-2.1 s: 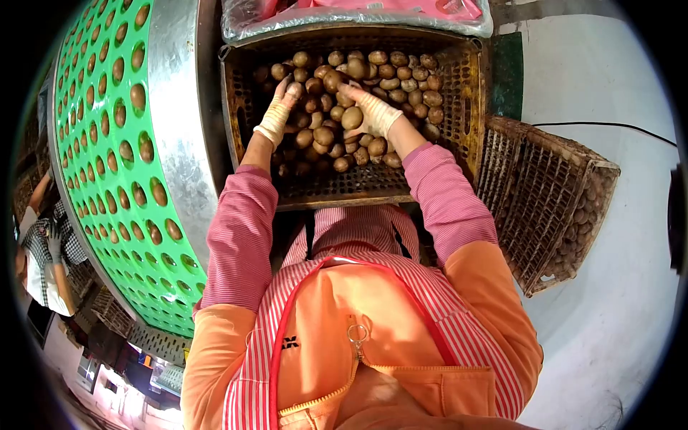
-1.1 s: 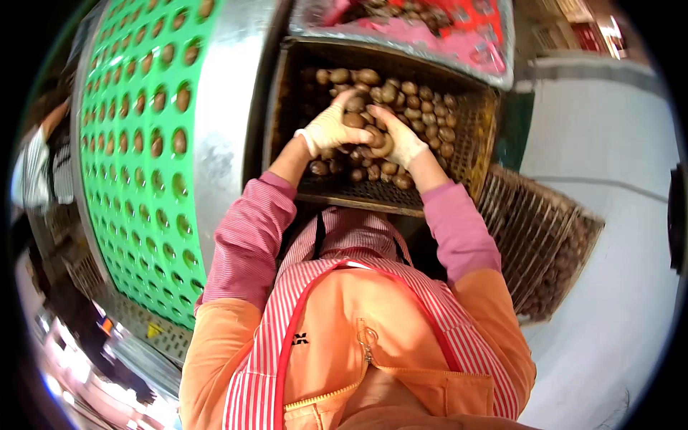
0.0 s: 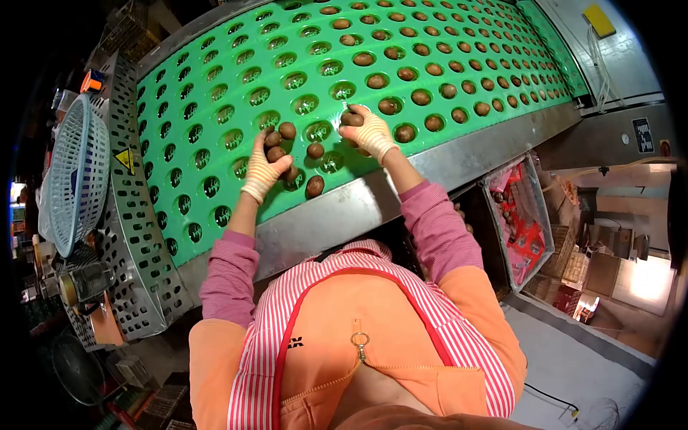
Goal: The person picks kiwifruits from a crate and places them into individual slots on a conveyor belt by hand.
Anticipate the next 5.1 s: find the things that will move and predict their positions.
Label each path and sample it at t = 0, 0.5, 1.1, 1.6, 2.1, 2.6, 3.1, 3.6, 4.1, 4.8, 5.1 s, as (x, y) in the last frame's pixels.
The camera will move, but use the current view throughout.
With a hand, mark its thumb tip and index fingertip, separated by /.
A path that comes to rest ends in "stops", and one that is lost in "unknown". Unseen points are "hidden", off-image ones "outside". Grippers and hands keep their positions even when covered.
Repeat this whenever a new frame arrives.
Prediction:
handful of brown kiwifruits: (279, 148) (242, 137) hidden hidden hidden hidden hidden hidden hidden hidden hidden
left hand: (291, 159)/(271, 128) (247, 122)/(238, 111) (269, 91)/(258, 75) (313, 104)/(316, 83) (265, 176)/(264, 151) (318, 156)/(324, 140) (290, 116)/(297, 103) (254, 107)/(253, 96) (340, 93)/(345, 85) (295, 181)/(291, 170) (283, 154)/(296, 138)
right hand: (341, 131)/(346, 108) (338, 88)/(344, 73) (271, 81)/(272, 64) (301, 137)/(303, 127) (364, 149)/(369, 138) (409, 192)/(417, 181) (420, 244)/(425, 239) (421, 240)/(423, 238) (422, 241)/(424, 239) (422, 240)/(422, 240) (423, 242)/(420, 244)

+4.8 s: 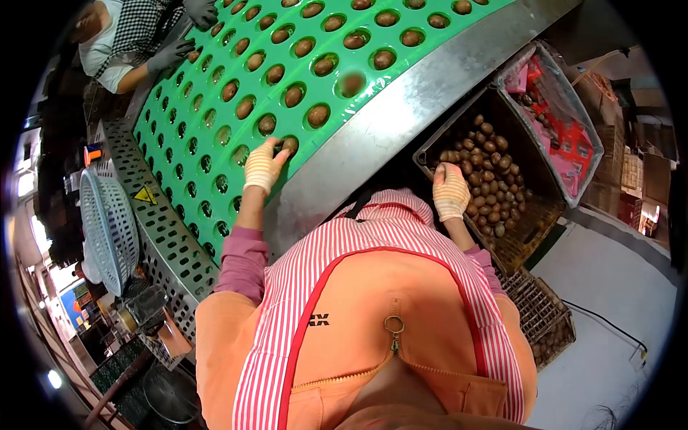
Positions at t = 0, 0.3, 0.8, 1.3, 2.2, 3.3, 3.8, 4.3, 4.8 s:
handful of brown kiwifruits: hidden hidden hidden (471, 184) (458, 182) (466, 178) (461, 169) (491, 158) (256, 136)
left hand: (287, 151)/(281, 142) (264, 132)/(269, 113) (309, 102)/(298, 79) (474, 159)/(466, 146) (447, 154)/(440, 152) (475, 185)/(463, 156) (461, 174)/(460, 149) (486, 164)/(493, 132) (268, 136)/(248, 104)
right hand: (441, 168)/(443, 168) (441, 170)/(440, 172) (474, 178)/(473, 168) (486, 194)/(485, 197) (480, 182)/(468, 188) (473, 170)/(456, 167) (466, 166)/(457, 160) (496, 157)/(488, 147) (259, 126)/(262, 107)

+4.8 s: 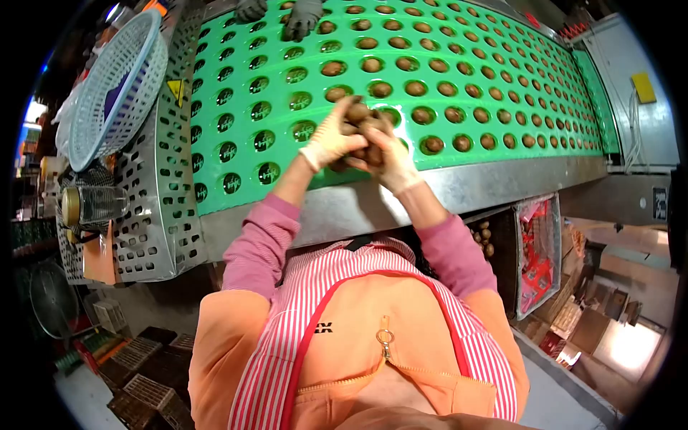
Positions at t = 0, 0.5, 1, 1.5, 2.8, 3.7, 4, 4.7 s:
handful of brown kiwifruits: (360, 134) (234, 131) hidden hidden hidden hidden hidden hidden
left hand: (366, 142)/(361, 101) (219, 128)/(209, 122) (227, 100)/(222, 88) (235, 86)/(236, 78) (239, 123)/(240, 111) (269, 140)/(263, 128) (332, 181)/(327, 160) (337, 186)/(329, 167)
right hand: (370, 129)/(367, 113) (247, 126)/(250, 118) (286, 80)/(277, 64) (277, 135)/(265, 116) (411, 185)/(415, 175) (510, 265)/(512, 264) (459, 265)/(473, 257) (457, 256)/(466, 252)

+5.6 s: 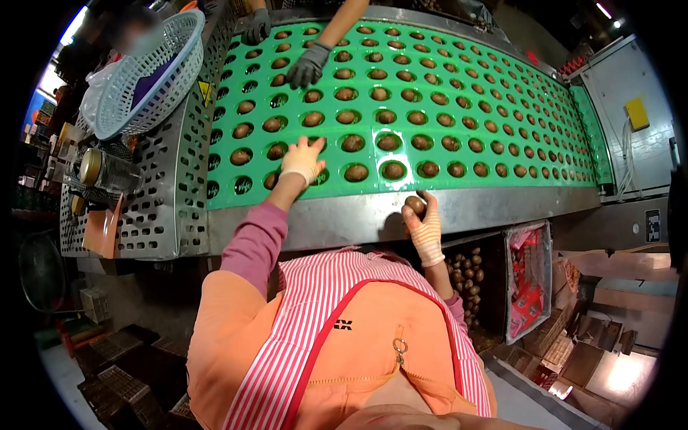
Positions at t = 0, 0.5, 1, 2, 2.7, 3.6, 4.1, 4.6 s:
small handful of brown kiwifruits: (415, 206) (373, 208) (353, 187) hidden hidden hidden hidden hidden
brown kiwifruit: hidden hidden hidden (460, 256) (445, 220) hidden hidden hidden
left hand: (320, 162)/(320, 141) (334, 191)/(345, 170) (348, 172)/(349, 153) (370, 184)/(374, 159) (441, 236)/(451, 204) (333, 168)/(325, 143) (444, 223)/(456, 209) (444, 221)/(454, 206)
right hand: (406, 207)/(416, 194) (372, 183)/(372, 182) (368, 171)/(351, 172) (451, 253)/(461, 251) (452, 214)/(453, 200) (479, 295)/(481, 292) (451, 288)/(450, 286) (445, 285)/(448, 286)

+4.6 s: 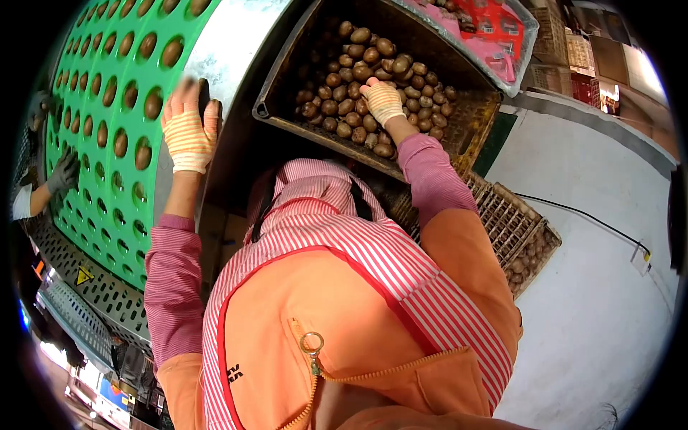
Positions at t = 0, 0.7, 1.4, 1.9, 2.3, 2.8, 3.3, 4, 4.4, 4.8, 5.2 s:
handful of brown kiwifruits: hidden hidden (383, 77) (379, 75) (368, 82) (355, 103) (346, 111) (343, 102) (363, 89) (171, 121) (103, 113)
left hand: (213, 101)/(199, 79) (215, 99)/(203, 78) (371, 50)/(369, 32) (363, 69)/(369, 36) (356, 91)/(373, 51) (339, 119)/(352, 79) (322, 130)/(335, 82) (348, 119)/(336, 82) (375, 94)/(365, 72) (151, 144)/(149, 118) (101, 167)/(107, 149)
right hand: (362, 94)/(369, 89) (490, 44)/(507, 39) (423, 64)/(428, 73) (402, 58)/(405, 61) (378, 70)/(385, 72) (355, 97)/(364, 102) (364, 98)/(353, 108) (355, 77)/(334, 90) (378, 60)/(355, 70) (158, 70)/(162, 78) (98, 88)/(113, 63)

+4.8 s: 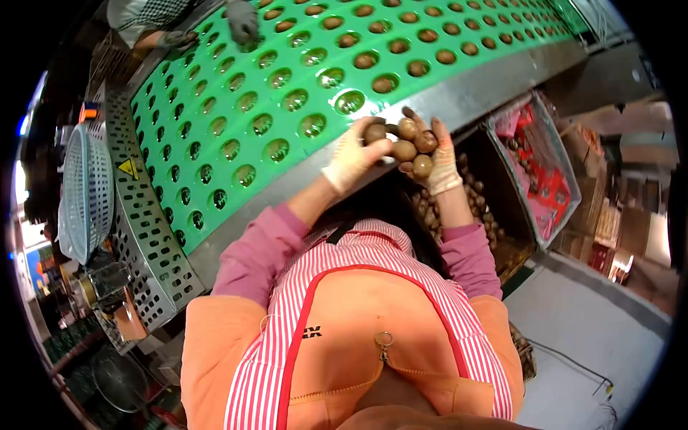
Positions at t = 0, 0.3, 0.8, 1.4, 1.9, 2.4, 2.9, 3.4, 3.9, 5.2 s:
handful of brown kiwifruits: (406, 144) (323, 75) (310, 42) hidden hidden hidden hidden hidden hidden hidden
left hand: (376, 141)/(367, 120) (282, 105)/(283, 97) (277, 76)/(275, 60) (265, 66)/(262, 53) (302, 83)/(304, 75) (370, 51)/(374, 33) (427, 206)/(433, 187) (433, 209)/(446, 184) (431, 208)/(444, 184) (458, 227)/(453, 198)
right hand: (425, 112)/(397, 108) (326, 53)/(338, 47) (303, 49)/(318, 28) (317, 103)/(326, 77) (350, 140)/(353, 132) (479, 233)/(488, 230) (462, 216)/(463, 218) (452, 216)/(462, 213) (450, 214)/(461, 212) (467, 201)/(446, 202)

